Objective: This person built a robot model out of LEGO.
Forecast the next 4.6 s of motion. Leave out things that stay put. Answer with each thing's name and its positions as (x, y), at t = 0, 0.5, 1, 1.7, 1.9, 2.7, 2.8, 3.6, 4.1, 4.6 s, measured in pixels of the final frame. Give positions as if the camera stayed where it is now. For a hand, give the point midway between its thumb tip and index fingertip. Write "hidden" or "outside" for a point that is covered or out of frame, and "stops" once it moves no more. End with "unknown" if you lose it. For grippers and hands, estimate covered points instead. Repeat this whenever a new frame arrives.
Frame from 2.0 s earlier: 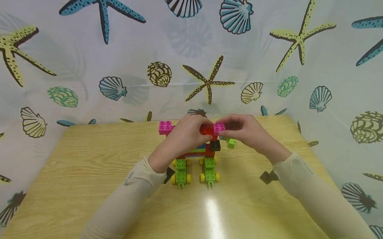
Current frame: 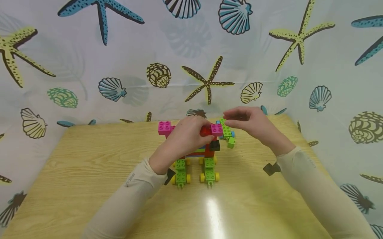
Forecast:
pink square LEGO brick: hidden (252, 125) (252, 125) (251, 125) (251, 125) (240, 122) (238, 122) (227, 120) (224, 122) (223, 123)
right hand: (212, 119) (228, 117) (235, 119) (233, 125) (233, 125) (222, 122) (220, 122) (211, 121) (209, 123) (207, 124)

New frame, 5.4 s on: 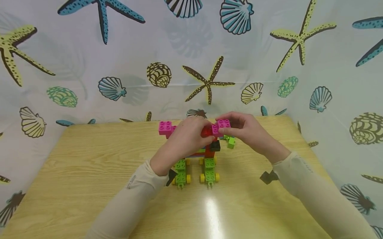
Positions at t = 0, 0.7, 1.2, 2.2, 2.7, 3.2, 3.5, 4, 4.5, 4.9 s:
multicolored LEGO robot body with yellow wheels: (197, 150) (196, 151) (195, 149) (186, 147) (170, 142) (169, 143) (169, 143) (164, 142) stops
pink square LEGO brick: (215, 130) (215, 130) (215, 131) (207, 128) (189, 123) (187, 123) (187, 124) (182, 122) stops
pink square LEGO brick: (224, 124) (224, 124) (224, 124) (214, 123) (196, 117) (194, 117) (195, 117) (188, 115) stops
left hand: (202, 133) (199, 130) (168, 125) (156, 128) (140, 122) (138, 122) (138, 123) (133, 122) stops
right hand: (206, 125) (205, 125) (205, 126) (210, 117) (200, 117) (195, 121) (194, 124) (194, 128) (193, 130) (196, 125)

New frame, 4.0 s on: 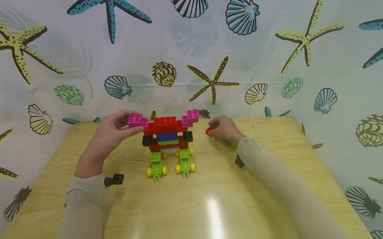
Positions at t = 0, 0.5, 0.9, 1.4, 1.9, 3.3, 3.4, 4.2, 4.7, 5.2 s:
small red LEGO brick: (209, 131) (209, 131) (212, 126) (214, 119) (211, 108) (165, 114) stops
right hand: (197, 128) (197, 129) (200, 125) (202, 119) (198, 110) (157, 115) (156, 117) (155, 119) (155, 120) (159, 115)

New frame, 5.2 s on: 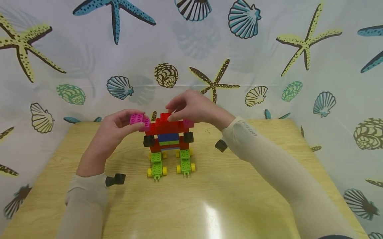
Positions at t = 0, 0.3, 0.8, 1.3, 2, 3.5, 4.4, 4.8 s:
small lime green LEGO brick: (235, 144) (235, 144) (235, 144) (235, 144) (234, 145) (236, 142) (223, 116) (206, 105)
right hand: (161, 115) (165, 112) (183, 106) (206, 118) (221, 133) (223, 139) (209, 118) (193, 108)

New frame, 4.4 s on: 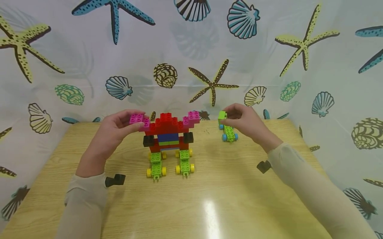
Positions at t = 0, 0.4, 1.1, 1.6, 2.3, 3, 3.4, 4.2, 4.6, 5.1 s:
small lime green LEGO brick: (223, 116) (206, 105) (172, 106) (166, 111) (166, 113) stops
right hand: (208, 118) (192, 108) (162, 108) (155, 113) (156, 116) (156, 117) (156, 117) (169, 107) (186, 105) (208, 116)

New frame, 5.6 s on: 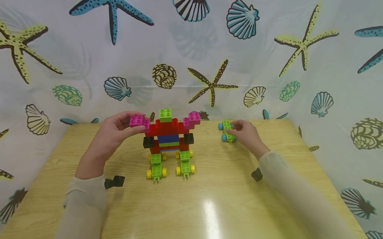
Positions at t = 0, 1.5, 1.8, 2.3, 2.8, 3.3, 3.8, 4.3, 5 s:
multicolored LEGO robot body with yellow wheels: (169, 143) (169, 143) (168, 144) (169, 144) (169, 143) (169, 144) (173, 144) (181, 146) (181, 146)
pink square LEGO brick: (187, 123) (187, 123) (187, 123) (187, 123) (187, 123) (187, 123) (193, 124) (201, 126) (202, 129)
pink square LEGO brick: (194, 117) (194, 117) (194, 117) (194, 117) (194, 117) (194, 117) (200, 118) (209, 123) hidden
small red LEGO brick: (166, 120) (166, 120) (166, 120) (166, 120) (166, 120) (166, 120) (172, 121) (180, 123) hidden
small lime green LEGO brick: (166, 115) (166, 115) (166, 115) (166, 115) (166, 115) (166, 115) (171, 116) (180, 117) hidden
green LEGO car base with blue wheels: (228, 131) (228, 129) (229, 128) (231, 129) (231, 123) (221, 109) (203, 99) (182, 104) (179, 111)
left hand: (139, 120) (140, 120) (140, 120) (140, 120) (140, 120) (140, 120) (144, 121) (151, 122) (153, 112)
right hand: (215, 126) (216, 134) (218, 132) (220, 133) (221, 128) (213, 115) (199, 105) (182, 109) (180, 113)

